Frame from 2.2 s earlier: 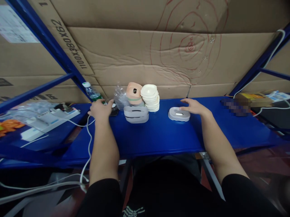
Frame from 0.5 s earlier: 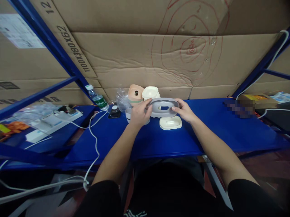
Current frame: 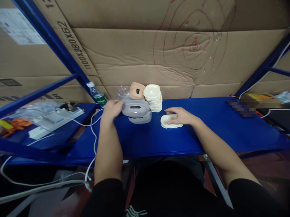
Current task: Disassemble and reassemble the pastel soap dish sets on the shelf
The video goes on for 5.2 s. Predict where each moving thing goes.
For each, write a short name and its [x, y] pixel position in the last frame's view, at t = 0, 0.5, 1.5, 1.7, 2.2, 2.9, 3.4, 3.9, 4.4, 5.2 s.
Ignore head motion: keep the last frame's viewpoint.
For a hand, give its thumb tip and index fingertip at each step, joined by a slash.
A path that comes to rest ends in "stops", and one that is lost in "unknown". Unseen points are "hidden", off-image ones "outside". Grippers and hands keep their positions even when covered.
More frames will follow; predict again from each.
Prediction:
cream soap dish base: [171, 121] [169, 121] [168, 100] [166, 94] [152, 87] stops
right hand: [168, 124]/[164, 112] [170, 127]/[167, 122] [172, 110]/[167, 110] [175, 106]/[169, 103] [173, 107]/[171, 100] [177, 107]/[180, 98] [180, 110]/[182, 105] [182, 111]/[183, 107] stops

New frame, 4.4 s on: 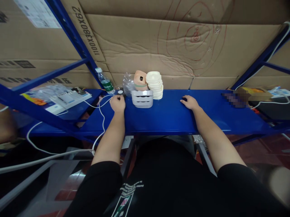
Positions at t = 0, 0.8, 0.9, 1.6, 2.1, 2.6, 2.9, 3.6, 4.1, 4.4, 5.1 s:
gray slotted soap tray: [142, 94] [142, 94] [142, 94] [142, 94] [142, 94] [142, 94] [142, 94] [144, 94] [146, 86] [162, 86] [167, 103]
cream soap dish base: [153, 77] [153, 77] [153, 77] [152, 78] [157, 66] [168, 92] [173, 105] [166, 107] [168, 111] stops
left hand: [121, 96]/[122, 99] [122, 97]/[123, 98] [122, 97]/[123, 98] [125, 97]/[121, 95] [126, 98]/[121, 96] [125, 95]/[123, 94] [134, 94]/[131, 90] [139, 95]/[136, 90] [140, 90]/[136, 84] [152, 84]/[150, 81] [161, 99]/[161, 96]
right hand: [181, 100]/[182, 97] [182, 100]/[182, 98] [182, 99]/[182, 97] [153, 82]/[152, 79] [160, 78]/[159, 78] [165, 105]/[167, 104] [159, 104]/[161, 106] [166, 106]/[169, 102] [167, 98]/[171, 87] [171, 90]/[171, 84] [175, 100]/[176, 107]

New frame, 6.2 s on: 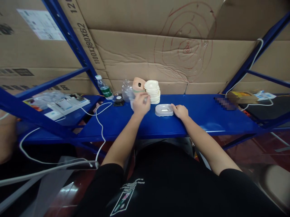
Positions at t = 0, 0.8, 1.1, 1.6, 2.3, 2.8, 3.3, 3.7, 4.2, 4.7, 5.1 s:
gray slotted soap tray: [164, 110] [164, 109] [165, 109] [165, 111] [165, 111] [165, 110] [164, 111] [164, 110] [165, 110] [168, 106] [168, 104]
cream soap dish base: [164, 115] [164, 115] [164, 115] [164, 115] [164, 115] [164, 110] [165, 111] [164, 111] [165, 110] [168, 105] [167, 104]
clear soap dish lid: [119, 99] [117, 98] [110, 84] [164, 100] [166, 103] [165, 105] [165, 106] [164, 106] [165, 105] [169, 102] [168, 101]
left hand: [147, 96]/[148, 96] [117, 101]/[116, 101] [112, 94]/[113, 92] [155, 99]/[155, 104] [158, 94]/[158, 102] [160, 106]/[156, 109] [159, 105]/[157, 111] [159, 107]/[155, 112] [160, 106]/[156, 111] [168, 108]/[161, 100] [166, 109]/[162, 99]
right hand: [172, 104]/[174, 112] [173, 104]/[175, 111] [173, 104]/[175, 110] [176, 102]/[176, 96] [168, 111]/[171, 98] [168, 111]/[168, 100] [167, 112]/[168, 101] [167, 113]/[167, 101] [167, 113]/[166, 100] [169, 113]/[169, 100] [170, 112]/[168, 98]

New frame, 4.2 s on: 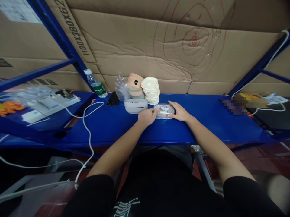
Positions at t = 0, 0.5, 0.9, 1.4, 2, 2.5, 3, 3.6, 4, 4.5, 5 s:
gray slotted soap tray: [164, 113] [168, 109] [168, 108] [168, 107] [178, 103] [185, 100] [203, 100] [216, 100] [215, 97] [218, 101] [218, 101]
cream soap dish base: [164, 118] [168, 112] [167, 111] [168, 110] [178, 106] [185, 104] [202, 103] [214, 102] [215, 103] stops
clear soap dish lid: [164, 109] [169, 105] [168, 104] [169, 104] [179, 100] [186, 98] [204, 98] [217, 98] [215, 95] [218, 98] [218, 98]
left hand: [158, 109]/[154, 113] [168, 110]/[160, 101] [165, 111]/[161, 100] [164, 110]/[160, 101] [165, 114]/[166, 109] [166, 117]/[167, 112] [166, 118]/[166, 113] stops
right hand: [166, 117]/[166, 102] [169, 116]/[169, 101] [170, 115]/[169, 99] [170, 114]/[169, 101] [178, 109]/[181, 96] [185, 105]/[188, 96] [201, 102]/[210, 97] [216, 101]/[220, 99] [210, 96]/[216, 94] [169, 94]/[168, 90] [152, 91]/[151, 86]

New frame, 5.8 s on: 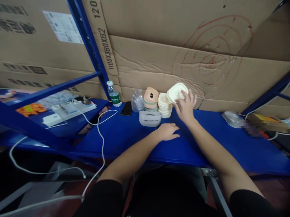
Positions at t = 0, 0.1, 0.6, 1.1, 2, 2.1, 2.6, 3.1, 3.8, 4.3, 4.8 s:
cream soap dish base: [177, 93] [186, 100] [179, 125] [178, 125] [175, 127] [175, 127] [175, 127] [176, 128] [179, 131] stops
gray slotted soap tray: [150, 117] [150, 117] [150, 117] [150, 117] [153, 117] [153, 117] [157, 113] [181, 116] [181, 119] [179, 123] [178, 125]
left hand: [179, 135]/[179, 130] [179, 134]/[176, 129] [176, 131]/[171, 118] [173, 131]/[172, 124] [159, 118]/[155, 116] [159, 119]/[155, 117] [164, 115]/[159, 115] [186, 129]/[181, 127] [176, 126]/[176, 110] [173, 134]/[173, 119] [172, 132]/[169, 122]
right hand: [174, 104]/[174, 102] [180, 108]/[181, 107] [179, 118]/[178, 117] [181, 121]/[179, 121] [179, 122]/[176, 122] [178, 122]/[176, 122] [177, 122]/[177, 119] [172, 130]/[170, 112] [184, 130]/[181, 114] [183, 132]/[179, 116] [182, 133]/[178, 118]

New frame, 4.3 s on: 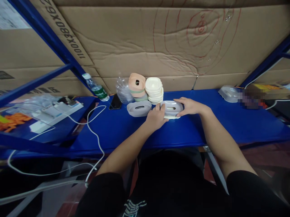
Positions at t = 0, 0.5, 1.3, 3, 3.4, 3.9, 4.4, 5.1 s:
clear soap dish lid: hidden hidden hidden [110, 58] [158, 85] [170, 97] [169, 100] [168, 103]
left hand: [167, 120]/[165, 105] [166, 119]/[162, 108] [170, 115]/[166, 105] [130, 74]/[116, 55] [158, 95]/[144, 79] [163, 101]/[161, 93] [167, 108]/[165, 96] [165, 111]/[164, 98]
right hand: [177, 117]/[172, 100] [176, 118]/[171, 103] [175, 117]/[170, 102] [173, 117]/[170, 102] [174, 100]/[171, 92] [178, 95]/[174, 93] [177, 97]/[170, 95] [176, 108]/[171, 94]

